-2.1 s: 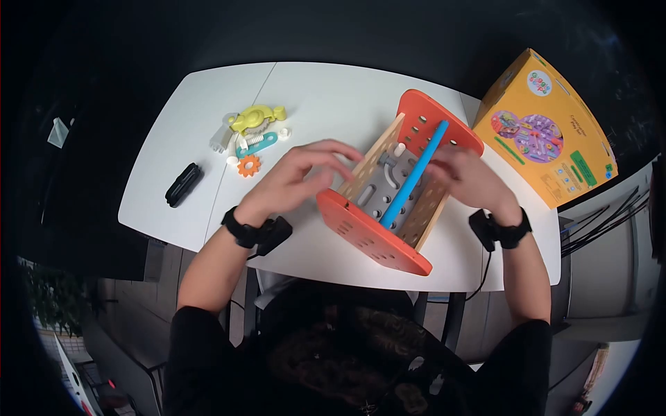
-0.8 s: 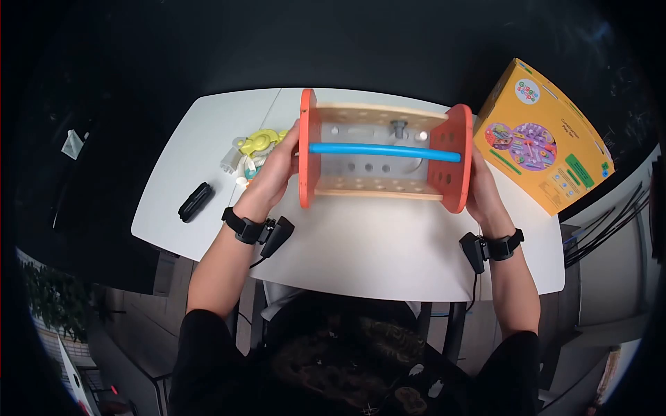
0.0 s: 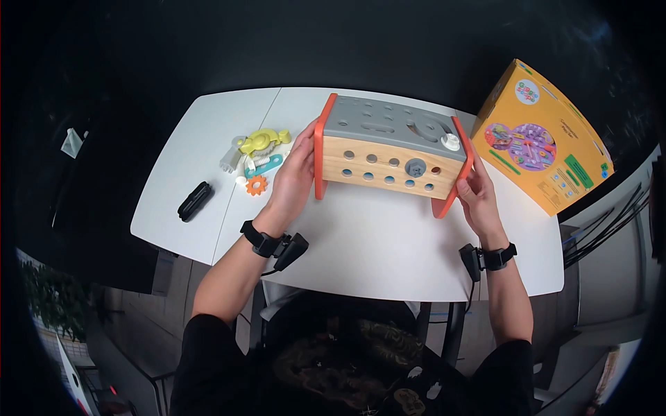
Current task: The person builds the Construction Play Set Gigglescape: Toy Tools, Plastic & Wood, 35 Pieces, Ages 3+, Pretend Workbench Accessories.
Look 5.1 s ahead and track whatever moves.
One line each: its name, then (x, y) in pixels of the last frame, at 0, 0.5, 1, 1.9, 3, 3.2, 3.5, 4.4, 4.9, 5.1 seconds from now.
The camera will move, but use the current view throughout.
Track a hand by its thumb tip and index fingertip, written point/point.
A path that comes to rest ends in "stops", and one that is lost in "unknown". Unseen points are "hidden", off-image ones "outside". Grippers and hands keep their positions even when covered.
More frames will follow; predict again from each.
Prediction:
orange toy gear: (256, 185) (256, 185) (256, 185) (253, 187) (286, 193) (318, 202) (358, 205) (377, 189) (373, 184) (378, 190)
white toy bolt: (240, 181) (240, 181) (237, 181) (233, 182) (292, 192) (324, 195) (362, 199) (374, 189) stops
left hand: (301, 132)/(319, 120) (307, 145)/(323, 132) (268, 167)/(267, 161) (233, 183)/(231, 173) (286, 196)/(280, 178) (319, 208)/(317, 187) (353, 207)/(354, 184) (376, 199)/(388, 154) (375, 184)/(388, 156) (325, 136)/(329, 120)
right hand: (455, 175)/(465, 141) (453, 185)/(465, 149) (461, 185)/(472, 158) (255, 196)/(265, 179) (302, 200)/(306, 184) (326, 207)/(333, 192) (360, 209)/(371, 196) (374, 195)/(383, 182) (400, 204)/(405, 182) (437, 170)/(440, 158)

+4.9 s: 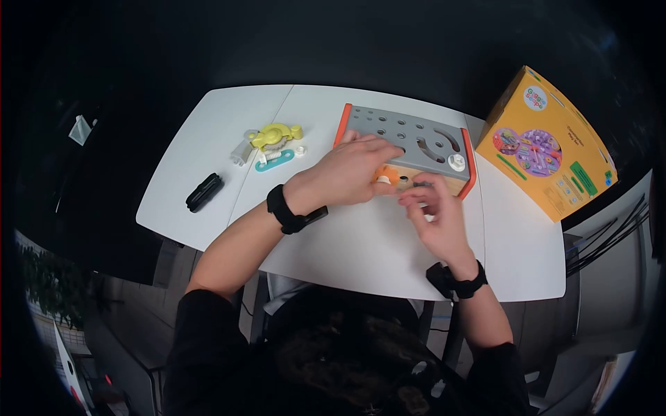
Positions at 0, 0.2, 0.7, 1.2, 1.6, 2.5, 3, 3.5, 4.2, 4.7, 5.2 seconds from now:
wooden toy toolbox workbench with orange ends: (406, 152) (399, 158) (401, 156) (399, 169) (398, 169) (404, 175) (415, 178) (415, 177) (423, 180) (422, 178) (413, 175)
orange toy gear: (387, 176) (394, 180) (394, 180) (394, 180) (394, 180) (412, 198) (430, 198) (431, 198) (429, 203) (426, 198) (401, 149)
yellow-green toy circular saw: (270, 137) (270, 137) (273, 136) (286, 91) (350, 94) (392, 118) (426, 124) (428, 124) (416, 129) (397, 103) (364, 91)
white toy bolt: (384, 180) (383, 185) (383, 185) (383, 185) (383, 185) (416, 205) (440, 203) (441, 203) (434, 210) (430, 204) (404, 143)
white toy bolt: (268, 156) (268, 156) (268, 156) (268, 156) hidden hidden (271, 156) (327, 166) (358, 166) (353, 158) (353, 164)
left hand: (385, 181)/(399, 153) (338, 131)/(342, 115) (247, 141)/(250, 123) (265, 109)/(268, 84) (344, 104)/(343, 71) (327, 118)/(334, 98) (266, 161)/(268, 151) (321, 176)/(327, 160) (362, 201)/(358, 159) (369, 236)/(360, 156) (347, 196)/(339, 144)
right hand: (409, 201)/(414, 180) (446, 169)/(450, 157) (453, 156)/(448, 147) (453, 160)/(445, 149) (453, 159)/(446, 149) (465, 156)/(456, 142) (476, 149)/(466, 135) (477, 149)/(468, 135) (486, 164)/(496, 133) (476, 179)/(471, 167) (478, 161)/(462, 163)

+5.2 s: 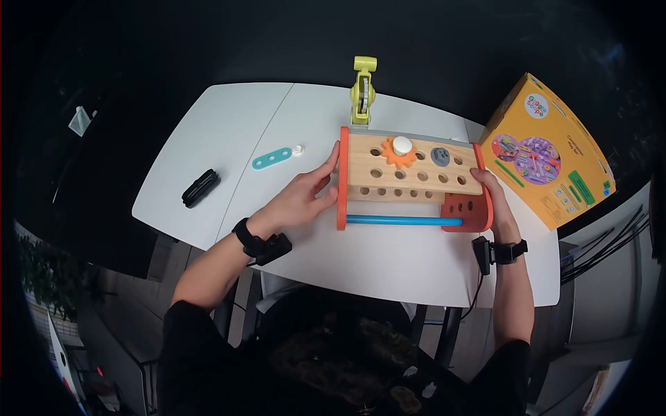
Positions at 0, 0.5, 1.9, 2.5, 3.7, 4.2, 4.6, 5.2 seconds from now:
orange toy gear: (399, 152) (391, 140) stops
yellow-green toy circular saw: (363, 93) (361, 104) (362, 109) stops
white toy bolt: (402, 146) (393, 133) stops
white toy nut: (298, 150) (298, 150) (329, 125) (365, 162) (357, 173) stops
left hand: (342, 197)/(336, 145) (336, 157)/(339, 143) (327, 134)/(328, 123) (358, 168)/(363, 153) (326, 172)/(332, 167) stops
right hand: (475, 167)/(459, 168) (466, 153)/(450, 157) (376, 174)/(376, 141) (370, 170)/(369, 144) (359, 176)/(362, 165) (360, 173)/(361, 168) (365, 178)/(364, 172) (366, 177)/(363, 171)

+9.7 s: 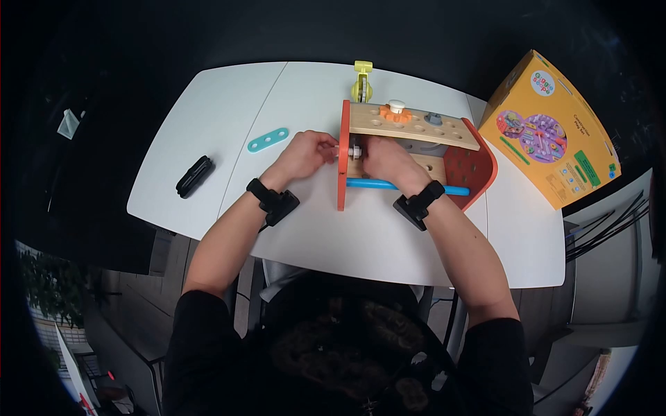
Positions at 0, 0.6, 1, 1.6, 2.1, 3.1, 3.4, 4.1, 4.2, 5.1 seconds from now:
right hand: (372, 157)/(365, 152) (367, 157)/(362, 151) (363, 154)/(362, 149) (365, 155)/(363, 148) (363, 152)/(361, 148) (363, 155)/(359, 147) (360, 156)/(355, 144) (360, 161)/(356, 149) (359, 159)/(357, 147) (357, 155)/(353, 142)

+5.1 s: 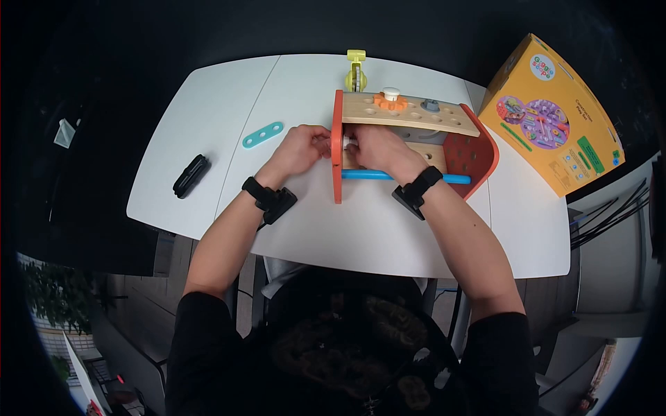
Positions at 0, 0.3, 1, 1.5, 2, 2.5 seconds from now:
wooden toy toolbox workbench with orange ends: (410, 145) (410, 145) (410, 145) (406, 145) (408, 142) (409, 123)
orange toy gear: (390, 102) (390, 102) (390, 102) (390, 102) (389, 102) (393, 129)
yellow-green toy circular saw: (356, 74) (356, 74) (356, 74) (355, 74) (355, 69) (363, 36)
white toy bolt: (391, 94) (391, 94) (391, 94) (390, 93) (391, 93) (394, 134)
left hand: (328, 140)/(332, 140) (328, 140)/(332, 140) (327, 139)/(332, 138) (327, 105)/(332, 126) (339, 96)/(342, 112) (343, 142)/(337, 90)
right hand: (353, 146)/(349, 133) (355, 149)/(351, 134) (354, 142)/(350, 131) (482, 111)/(477, 107) (479, 110)/(460, 114) (475, 152)/(480, 112)

